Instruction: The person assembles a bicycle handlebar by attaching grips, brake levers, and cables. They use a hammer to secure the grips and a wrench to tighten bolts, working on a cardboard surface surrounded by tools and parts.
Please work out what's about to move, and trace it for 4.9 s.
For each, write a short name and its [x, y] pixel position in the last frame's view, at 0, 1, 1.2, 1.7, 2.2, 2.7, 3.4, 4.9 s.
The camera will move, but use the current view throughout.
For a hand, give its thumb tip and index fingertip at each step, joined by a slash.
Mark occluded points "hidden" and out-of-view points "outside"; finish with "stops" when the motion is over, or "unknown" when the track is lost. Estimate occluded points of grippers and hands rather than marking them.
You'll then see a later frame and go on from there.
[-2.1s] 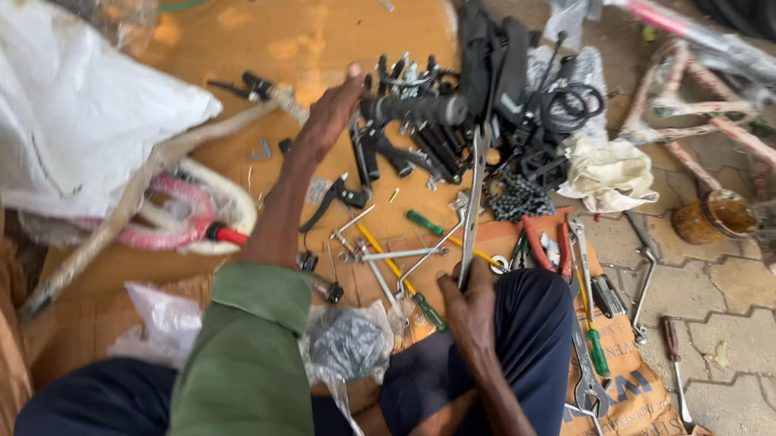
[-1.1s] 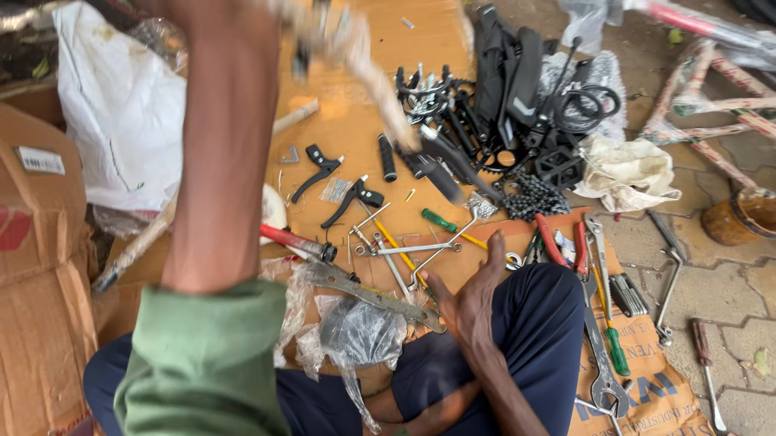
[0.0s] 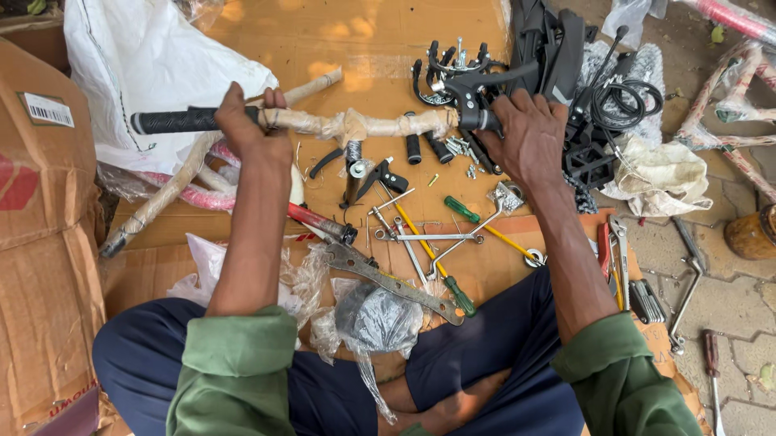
wrapped handlebar with black grips and brake levers: [352, 125] [349, 99] [347, 98] [337, 92] [344, 108] [409, 141] [413, 140] [357, 135]
silver double-ended ring spanner: [430, 236] [430, 236] [430, 236] [430, 236] [426, 238] [480, 214] [501, 143] [500, 113]
left hand: [230, 86]/[245, 93] [239, 72]/[244, 62] [233, 61]/[242, 56] [373, 94]/[336, 67] [362, 115]/[355, 114] [419, 140]/[414, 142] [423, 140]/[421, 137] [380, 149]/[370, 141]
right hand: [481, 130]/[497, 114] [465, 103]/[480, 88] [463, 102]/[479, 86] [441, 105]/[467, 73] [441, 242]/[447, 237] [508, 219]/[512, 218] [518, 155]/[520, 157] [515, 141]/[516, 134]

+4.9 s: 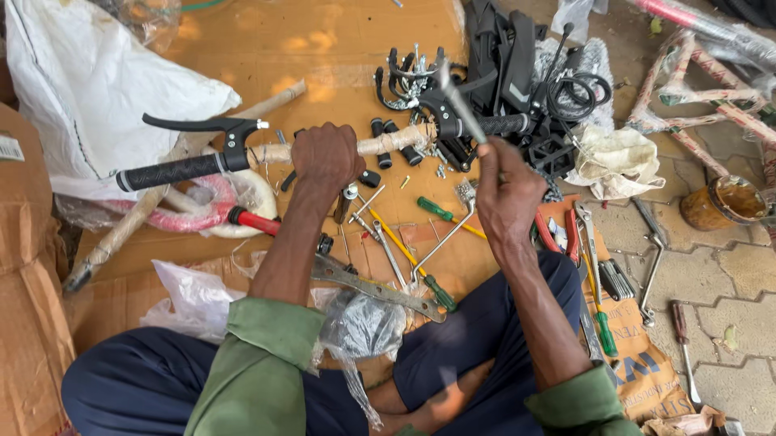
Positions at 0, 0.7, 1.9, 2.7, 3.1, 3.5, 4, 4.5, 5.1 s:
wrapped handlebar with black grips and brake levers: [327, 149] [328, 152] [322, 149] [320, 153] [318, 151] [322, 154] [320, 155] [303, 124] [294, 170]
silver double-ended ring spanner: [467, 117] [449, 122] [374, 181] [434, 122] [429, 142] [394, 268] [387, 301] stops
small T-handle socket wrench: [364, 211] [364, 211] [364, 211] [364, 211] [364, 211] [364, 211] [364, 211] [373, 237] [414, 159]
left hand: [352, 161]/[341, 154] [355, 164]/[343, 157] [352, 163]/[335, 156] [347, 165]/[335, 162] [347, 165]/[337, 157] [353, 167]/[338, 155] [350, 162]/[336, 151] [314, 137]/[316, 135] [311, 165]/[304, 170]
right hand: [483, 145]/[484, 138] [473, 145]/[474, 139] [409, 210]/[409, 199] [455, 143]/[456, 139] [451, 165]/[451, 160] [422, 266]/[417, 280] [379, 240]/[369, 219] [370, 240]/[375, 233] [419, 155]/[421, 150]

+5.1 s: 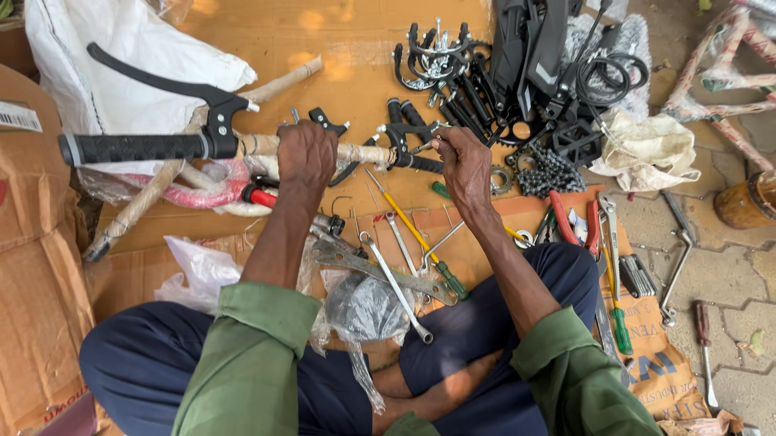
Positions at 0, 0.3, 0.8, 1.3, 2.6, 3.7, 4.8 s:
wrapped handlebar with black grips and brake levers: [308, 149] [309, 151] [311, 150] [310, 149] [312, 148] [316, 156] [320, 160]
small T-handle socket wrench: [430, 142] [431, 142] [437, 148] [440, 146] [448, 144] [440, 149] [451, 145]
right hand: [436, 139]/[438, 133] [432, 137]/[433, 128] [434, 137]/[450, 118] [426, 205]/[445, 118] [463, 143]/[460, 144] [445, 210]/[452, 170] [449, 158]/[455, 126]

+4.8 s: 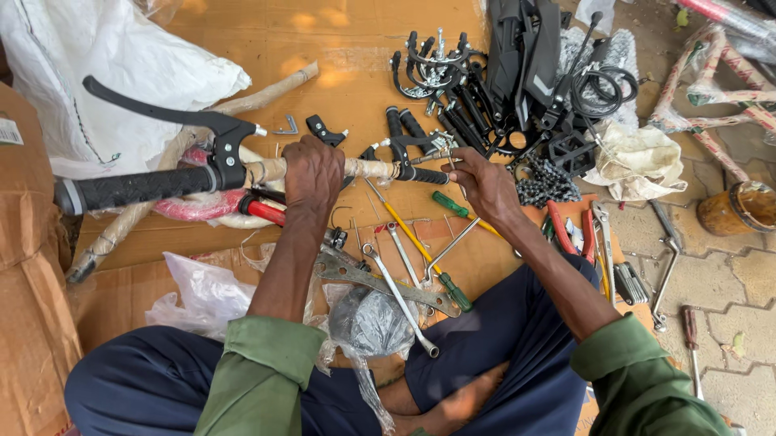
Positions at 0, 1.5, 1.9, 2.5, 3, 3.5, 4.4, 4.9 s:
wrapped handlebar with black grips and brake levers: [313, 170] [312, 169] [312, 171] [315, 169] [316, 171] [316, 172] [318, 159] [323, 150]
small T-handle socket wrench: [449, 156] [442, 159] [449, 165] [441, 167] [445, 174] [439, 148] [442, 111] [265, 108]
left hand: [324, 155]/[313, 164] [322, 157]/[312, 166] [320, 158]/[312, 166] [321, 157]/[312, 166] [324, 159]/[316, 168] [324, 157]/[317, 165] [330, 150]/[321, 159] [336, 147]/[329, 152]
right hand: [446, 169]/[453, 137] [441, 141]/[446, 167] [455, 162]/[468, 138] [447, 147]/[439, 175] [448, 185]/[451, 149] [438, 144]/[443, 163] [441, 140]/[423, 131] [273, 107]/[264, 87]

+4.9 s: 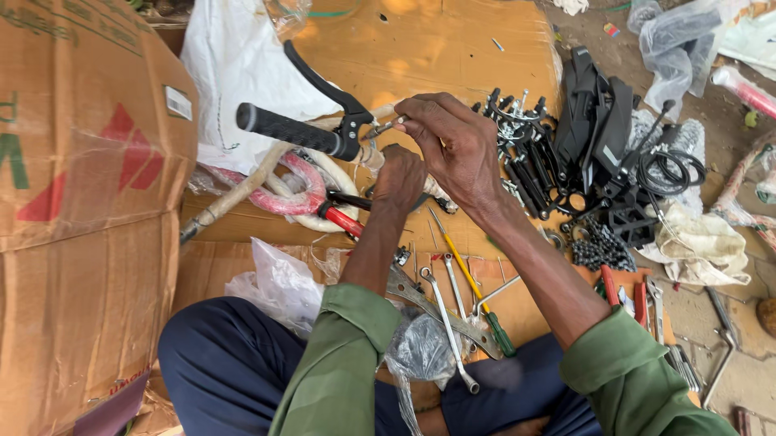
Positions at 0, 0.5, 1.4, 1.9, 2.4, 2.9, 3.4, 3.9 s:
small T-handle socket wrench: [395, 124] [401, 121] [409, 126] [404, 135] [407, 142] [403, 139] [405, 138] [398, 146]
left hand: [410, 169]/[402, 172] [414, 166]/[410, 156] [427, 152]/[426, 151] [397, 141]/[417, 148] [420, 173]/[413, 175] [415, 171]/[408, 164] [413, 169]/[406, 169] [402, 157]/[399, 142]
right hand: [402, 123]/[399, 107] [407, 137]/[398, 124] [397, 104]/[396, 97] [410, 158]/[417, 122] [414, 145]/[438, 96] [405, 113]/[404, 154] [424, 163]/[405, 114] [402, 108]/[401, 148]

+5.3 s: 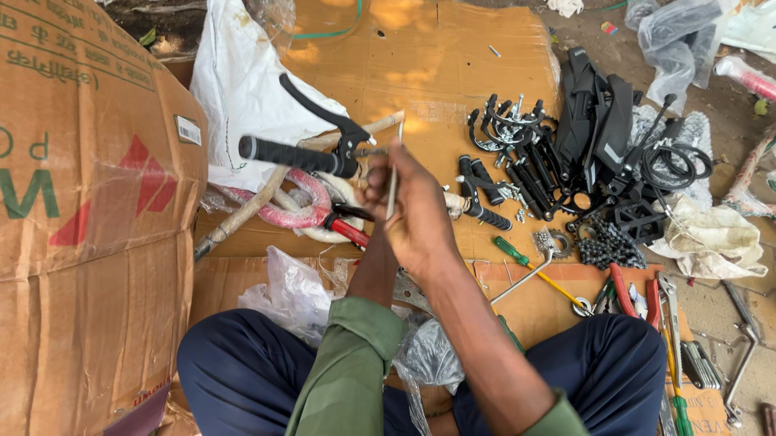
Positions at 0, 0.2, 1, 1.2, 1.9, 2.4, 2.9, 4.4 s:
small T-handle socket wrench: [394, 154] [396, 144] [377, 167] [381, 161] [402, 219] [390, 154] [365, 146] [397, 151]
left hand: [407, 176]/[399, 168] [407, 174]/[400, 167] [395, 167]/[403, 152] [408, 181]/[406, 165] [404, 181]/[395, 187] [410, 174]/[404, 166] [411, 171]/[406, 154] [423, 174]/[418, 181]
right hand: [387, 149]/[388, 160] [382, 168]/[398, 127] [394, 191]/[376, 165] [397, 170]/[382, 132] [409, 218]/[418, 167] [394, 162]/[376, 96] [386, 160]/[345, 116] [417, 129]/[406, 145]

